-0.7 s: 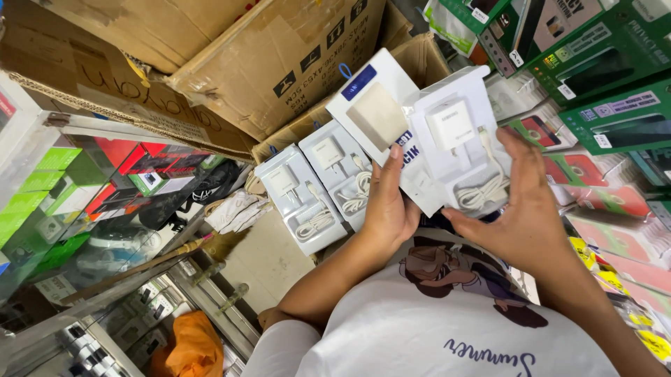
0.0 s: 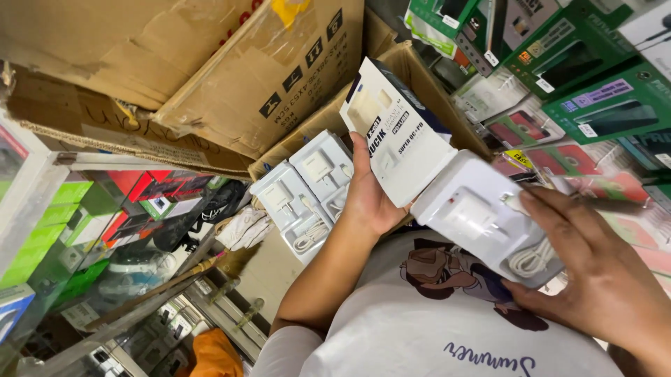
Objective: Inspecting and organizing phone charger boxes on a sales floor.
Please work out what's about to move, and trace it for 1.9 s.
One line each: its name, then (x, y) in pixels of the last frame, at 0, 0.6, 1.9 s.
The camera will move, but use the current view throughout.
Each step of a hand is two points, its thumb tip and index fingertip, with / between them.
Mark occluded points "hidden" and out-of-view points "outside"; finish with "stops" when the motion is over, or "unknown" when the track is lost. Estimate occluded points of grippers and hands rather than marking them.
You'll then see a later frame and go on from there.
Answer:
white tray with charger and cable: (491, 223) (483, 229) (493, 203)
left hand: (351, 135)/(410, 126) (366, 135)/(423, 135) (378, 148)/(420, 153)
right hand: (515, 280)/(532, 192) (520, 287)/(504, 199) (516, 263)/(519, 180)

